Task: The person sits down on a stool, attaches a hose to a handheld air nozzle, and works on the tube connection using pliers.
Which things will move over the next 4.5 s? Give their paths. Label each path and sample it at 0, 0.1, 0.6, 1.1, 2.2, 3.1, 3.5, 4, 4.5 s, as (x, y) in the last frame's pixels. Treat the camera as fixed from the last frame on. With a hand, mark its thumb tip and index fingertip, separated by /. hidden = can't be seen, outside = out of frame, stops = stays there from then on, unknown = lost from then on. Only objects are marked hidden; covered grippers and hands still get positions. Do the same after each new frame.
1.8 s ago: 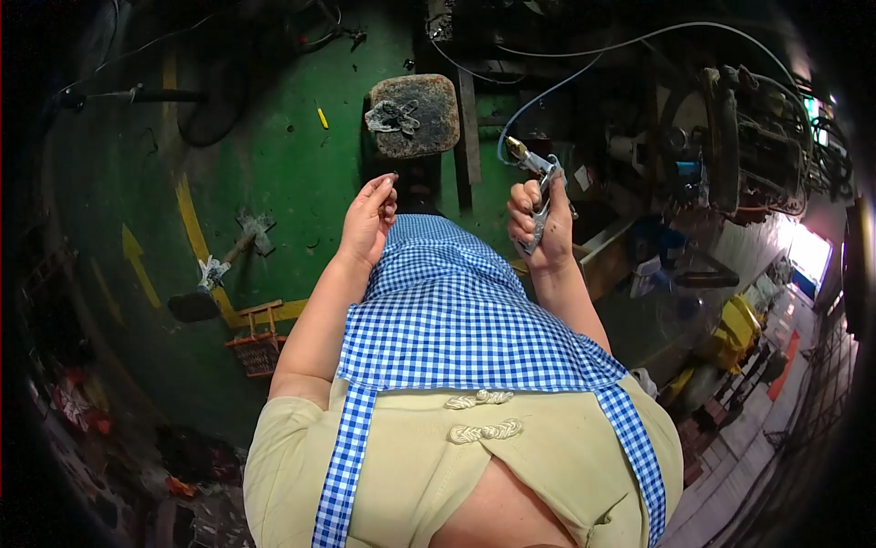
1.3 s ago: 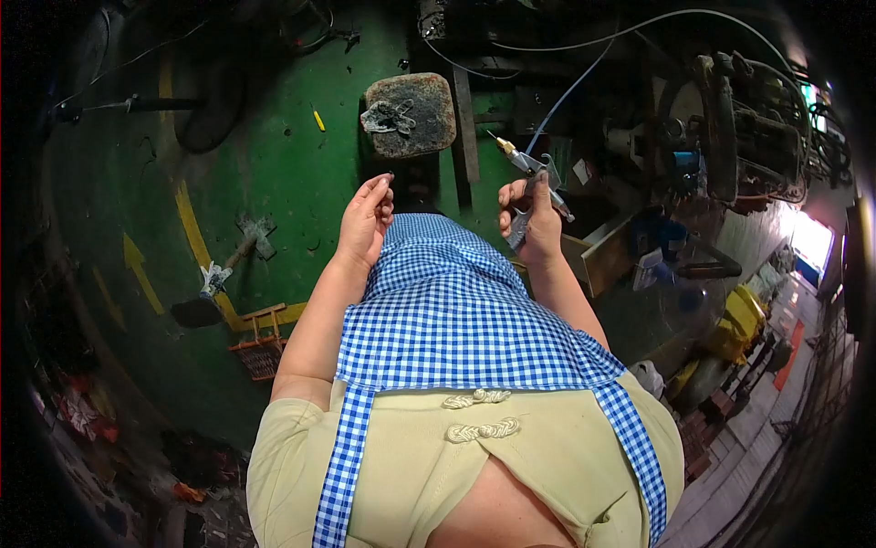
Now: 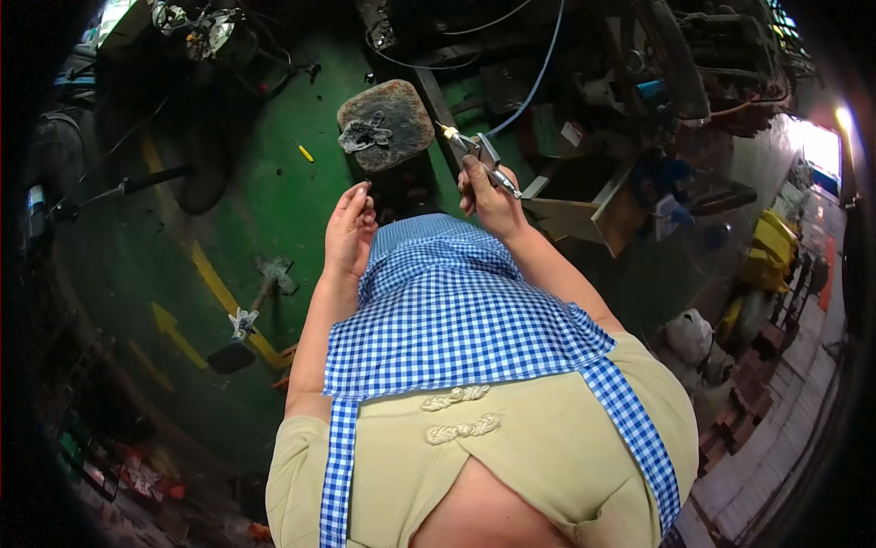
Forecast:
metal air nozzle gun with brass tip: (479, 152) (474, 150) (430, 140) (411, 131) (416, 128) (412, 128) (459, 125) (487, 116) (474, 119)
blue air hose: (543, 68) (548, 63) (537, 76) (512, 75) (486, 70) (491, 65) (529, 59) (500, 27) (481, 27)
left hand: (359, 192)/(367, 184) (375, 192)/(381, 182) (445, 186)/(424, 187) (408, 171)/(393, 177) (393, 163)/(411, 175) (400, 162)/(405, 173) (383, 176)/(396, 185) (360, 184)/(371, 190) (349, 187)/(358, 193)
right hand: (467, 162)/(464, 185) (461, 160)/(459, 181) (406, 164)/(428, 144) (401, 154)/(419, 130) (412, 152)/(427, 132) (407, 150)/(422, 131) (444, 131)/(447, 131) (485, 119)/(477, 147) (476, 123)/(473, 155)

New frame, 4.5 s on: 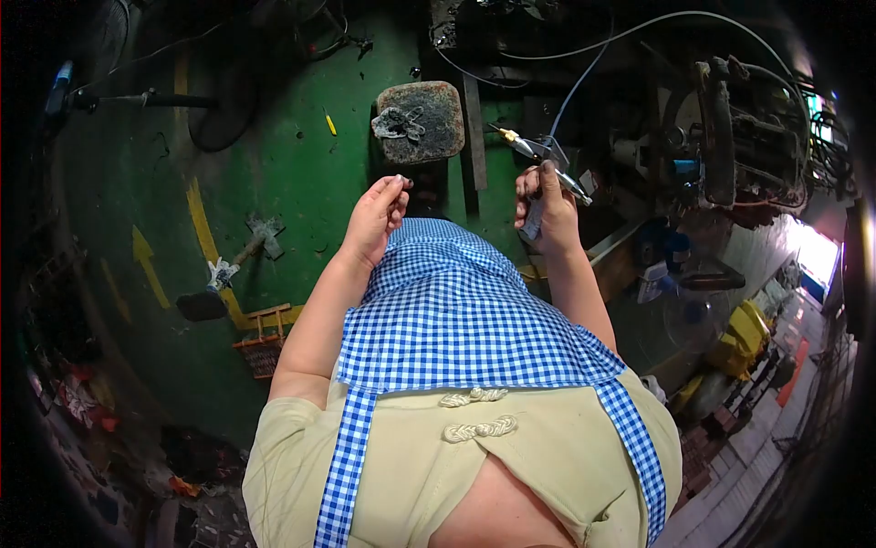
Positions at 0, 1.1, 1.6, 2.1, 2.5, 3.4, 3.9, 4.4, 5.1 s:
metal air nozzle gun with brass tip: (546, 158) (538, 155) (528, 155) (524, 152) (519, 153) stops
blue air hose: (583, 78) (576, 78) (573, 82) (571, 80) (565, 84) (562, 79) (557, 81) (579, 81) (586, 89)
right hand: (548, 162)/(532, 189) (537, 160)/(525, 189) (522, 159)/(512, 187) (517, 157)/(507, 185) (515, 156)/(502, 186) (515, 157)/(504, 187) (517, 157)/(504, 187) (510, 157)/(498, 188) (508, 157)/(493, 188)

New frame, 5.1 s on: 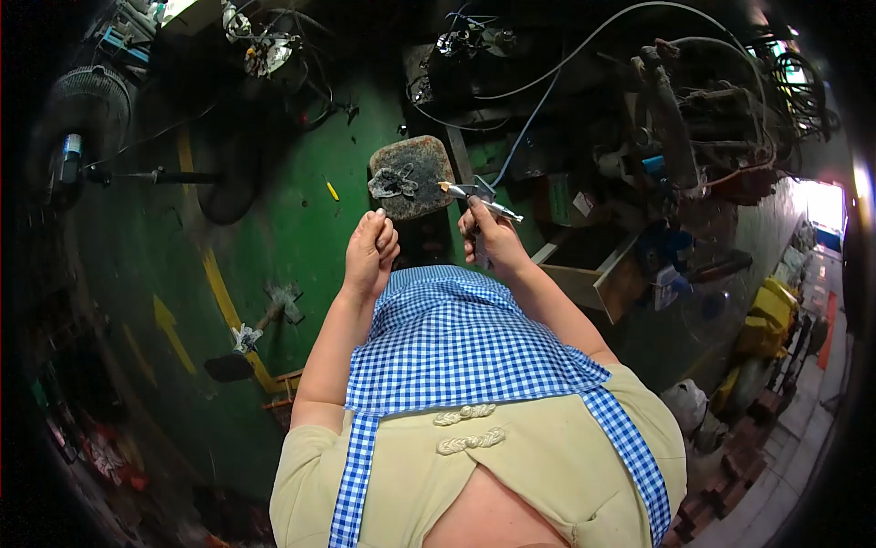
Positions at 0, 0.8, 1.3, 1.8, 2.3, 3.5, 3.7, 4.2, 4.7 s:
blue air hose: (528, 122) (555, 125) (556, 127) (554, 124) (554, 124) (528, 128) stops
left hand: (379, 213)/(379, 229) (413, 215)/(404, 220) (402, 205)/(400, 202) (405, 209)/(403, 212) (399, 206)/(396, 209) (376, 207)/(381, 207) stops

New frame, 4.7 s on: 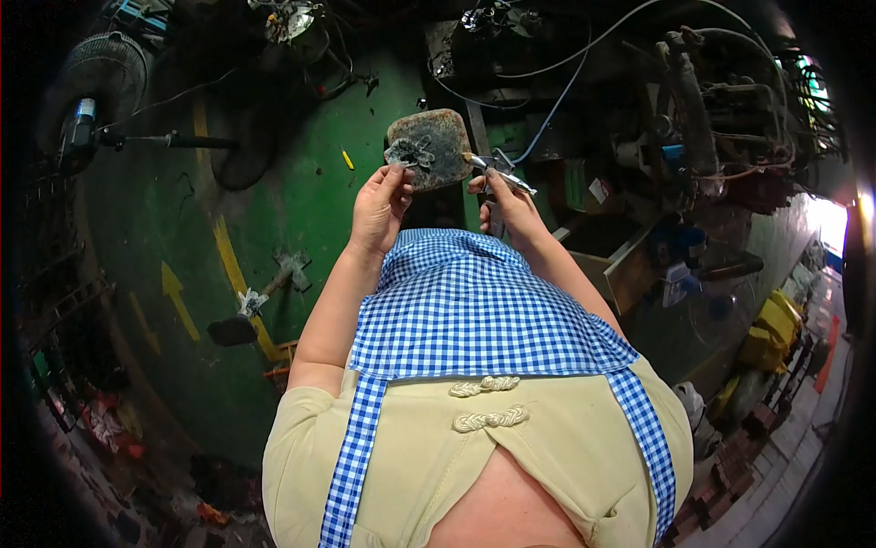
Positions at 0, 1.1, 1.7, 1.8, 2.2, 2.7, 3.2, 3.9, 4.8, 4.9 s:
metal air nozzle gun with brass tip: (500, 169) (489, 177) (452, 163) (447, 162) (442, 173) (435, 155) (438, 143) (421, 148) (459, 150) (472, 164)
blue air hose: (557, 104) (544, 111) (511, 99) (507, 98) (494, 124) (483, 133) (495, 126) (517, 127) (537, 103) (549, 104)
left hand: (394, 167)/(400, 168) (388, 184)/(397, 195) (388, 202)/(396, 207) (384, 209)/(396, 214) (380, 225)/(385, 230) (455, 205)/(425, 192) (412, 188)/(410, 180) (512, 169)/(497, 132) (381, 193)/(383, 203) (392, 204)/(389, 207)
right hand: (492, 171)/(475, 187) (473, 180)/(470, 185) (441, 169)/(450, 178) (436, 167)/(446, 175) (432, 175)/(438, 181) (425, 149)/(420, 158) (433, 138)/(423, 146) (417, 144)/(409, 155) (447, 146)/(442, 160) (457, 162)/(455, 175)

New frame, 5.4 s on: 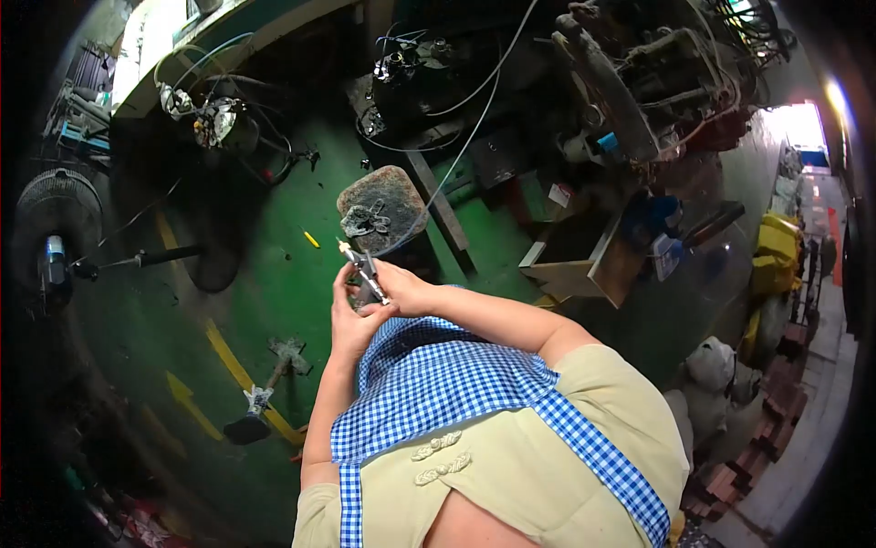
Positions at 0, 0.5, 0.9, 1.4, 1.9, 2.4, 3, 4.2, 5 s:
metal air nozzle gun with brass tip: (367, 277) (259, 349) (224, 423) (177, 410) (98, 351) (78, 325) (266, 318) (399, 273) (391, 266)
blue air hose: (453, 166) (430, 231) (391, 255) (369, 334) (339, 418) (323, 343) (428, 269) (435, 199) (422, 192)
left hand: (395, 307)/(351, 269) (266, 359)/(255, 351) (228, 430)/(231, 436) (182, 419)/(182, 422) (102, 368)/(98, 353) (79, 341)/(76, 319) (274, 331)/(267, 313) (330, 361)/(332, 352) (321, 350)/(323, 342)
right hand: (365, 311)/(357, 270) (478, 140)/(500, 135) (455, 147)/(467, 132) (469, 230)/(486, 212) (464, 340)/(463, 333) (441, 249)/(448, 237) (463, 248)/(465, 248) (393, 268)/(393, 288) (384, 261)/(387, 282)

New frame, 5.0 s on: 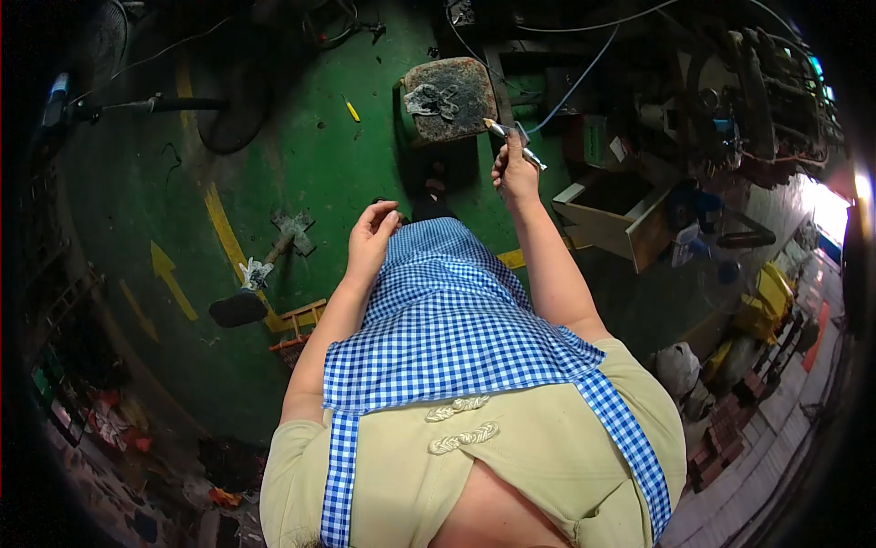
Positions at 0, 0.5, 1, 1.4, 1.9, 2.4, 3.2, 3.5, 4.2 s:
metal air nozzle gun with brass tip: (515, 140) (502, 133) (499, 131) (519, 138) (535, 150) (526, 145) (542, 152) (544, 159) (576, 186)
blue air hose: (580, 81) (568, 77) (566, 76) (597, 76) (636, 101) (633, 107) (632, 108) (620, 106) (626, 121)
left hand: (394, 214)/(396, 206) (376, 216)/(374, 222) (365, 216)/(373, 218) (358, 205)/(360, 218) (339, 207)/(344, 218) (333, 213)/(345, 222) (329, 213)/(329, 226) (335, 207)/(334, 218) (365, 189)/(361, 199)
right hand: (511, 131)/(501, 156) (496, 125)/(489, 149) (492, 121)/(487, 147) (511, 126)/(503, 154) (529, 134)/(518, 164) (523, 132)/(513, 159) (539, 139)/(524, 169) (545, 147)/(526, 181) (590, 179)/(559, 205)

